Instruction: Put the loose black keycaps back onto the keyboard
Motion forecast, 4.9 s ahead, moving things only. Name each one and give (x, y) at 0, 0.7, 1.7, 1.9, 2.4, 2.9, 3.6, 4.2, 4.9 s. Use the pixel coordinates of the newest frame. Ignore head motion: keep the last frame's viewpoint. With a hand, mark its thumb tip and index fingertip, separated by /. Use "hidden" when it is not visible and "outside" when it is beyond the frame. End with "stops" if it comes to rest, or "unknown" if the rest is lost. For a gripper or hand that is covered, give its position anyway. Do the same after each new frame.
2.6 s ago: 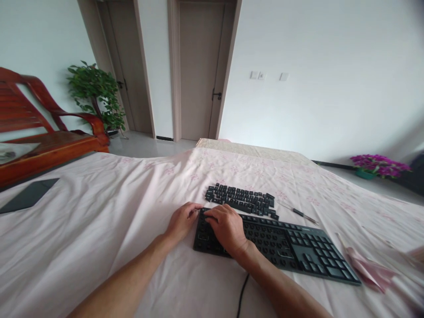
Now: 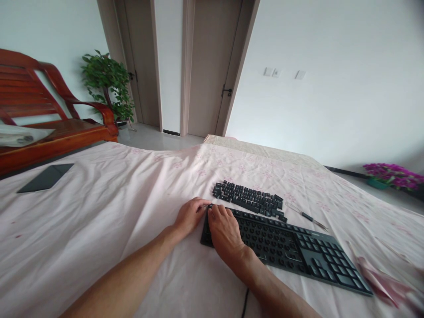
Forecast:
black keycap: hidden hidden (225, 183) (225, 182) (214, 202) (212, 205) (213, 209) (217, 208) (217, 212)
left hand: (204, 208)/(213, 203) (209, 209)/(212, 202) (206, 203)/(212, 201) (206, 204)/(211, 201) (208, 203)/(211, 201) (211, 203)/(210, 206) (212, 204)/(211, 211) (210, 202)/(212, 206) (206, 204)/(211, 203)
right hand: (214, 221)/(209, 214) (241, 187)/(236, 184) (226, 180)/(225, 182) (227, 179)/(226, 181) (218, 201)/(215, 200) (215, 205)/(211, 202) (214, 209)/(214, 211) (218, 210)/(217, 209) (218, 212)/(218, 218)

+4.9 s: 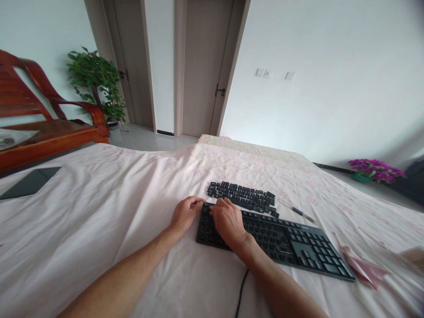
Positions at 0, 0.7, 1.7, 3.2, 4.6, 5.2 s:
black keycap: hidden hidden hidden (223, 182) (215, 213) (215, 212)
left hand: (201, 203)/(206, 202) (201, 204)/(205, 203) (196, 207)/(209, 206) (189, 202)/(199, 198) stops
right hand: (212, 211)/(213, 217) (212, 212)/(212, 218) (233, 197)/(226, 193) (224, 178)/(224, 179) (216, 214)/(214, 215) (223, 215)/(211, 214)

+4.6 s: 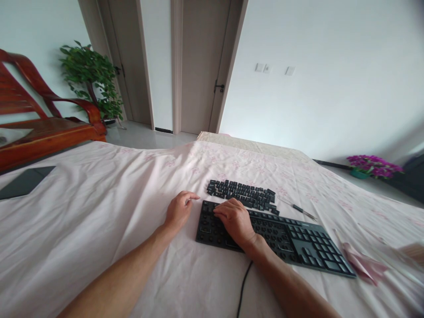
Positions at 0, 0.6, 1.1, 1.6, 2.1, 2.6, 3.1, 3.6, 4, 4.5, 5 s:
black keycap: hidden hidden hidden hidden (228, 181) (225, 180) (223, 210) stops
right hand: (216, 212)/(214, 214) (223, 214)/(211, 212) (240, 197)/(228, 193) (235, 181)/(229, 180) (229, 179)/(230, 180) (227, 181)/(226, 180) (225, 212)/(223, 211) (223, 214)/(224, 217) (224, 213)/(225, 219) (225, 223)/(222, 221) (242, 182)/(236, 182)

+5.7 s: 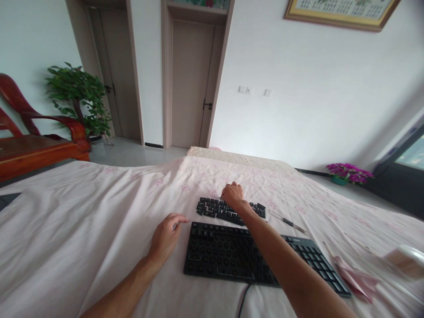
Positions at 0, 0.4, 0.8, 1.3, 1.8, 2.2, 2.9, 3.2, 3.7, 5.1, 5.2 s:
black keycap: (224, 198) (222, 198) (217, 218) (217, 234) stops
black keycap: hidden hidden hidden hidden hidden hidden hidden hidden (227, 199) (223, 235) (223, 235)
right hand: (223, 196)/(224, 197) (223, 196)/(222, 197) (219, 217)/(216, 215) (218, 237)/(216, 236) (218, 237)/(218, 240) (220, 240)/(217, 239) (235, 211)/(225, 209) (232, 199)/(228, 200) (227, 196)/(226, 197) (224, 238)/(222, 236) (224, 238)/(221, 237)

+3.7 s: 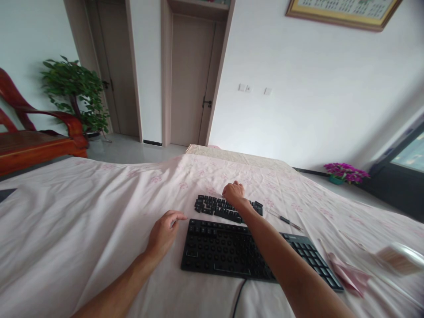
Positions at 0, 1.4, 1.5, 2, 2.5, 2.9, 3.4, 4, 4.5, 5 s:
black keycap: (225, 196) (220, 231) stops
black keycap: hidden hidden hidden hidden hidden hidden (229, 198) (225, 215) (225, 232) (226, 233)
right hand: (225, 194)/(224, 195) (221, 234)/(219, 233) (221, 235)/(219, 233) (226, 240)/(219, 234) (234, 223)/(223, 220) (233, 196)/(230, 197) (230, 196)/(229, 198) (226, 216)/(224, 212) (228, 235)/(226, 233) (227, 235)/(227, 239)

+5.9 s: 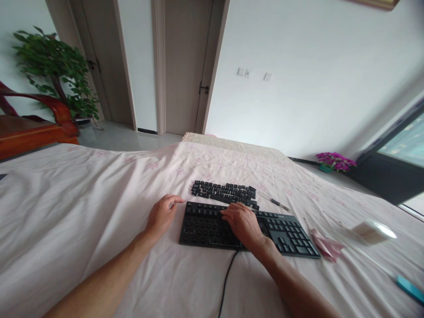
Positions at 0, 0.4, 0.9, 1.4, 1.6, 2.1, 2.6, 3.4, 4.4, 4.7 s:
black keycap: hidden hidden hidden hidden hidden (228, 184) (225, 182) (227, 214) stops
right hand: (224, 215)/(221, 216) (223, 214)/(221, 217) (228, 223)/(220, 215) (238, 191)/(230, 190) (235, 183)/(232, 183) (229, 183)/(229, 183) (227, 183)/(226, 182) (229, 214)/(227, 214) (236, 225)/(227, 222) (243, 195)/(236, 195)

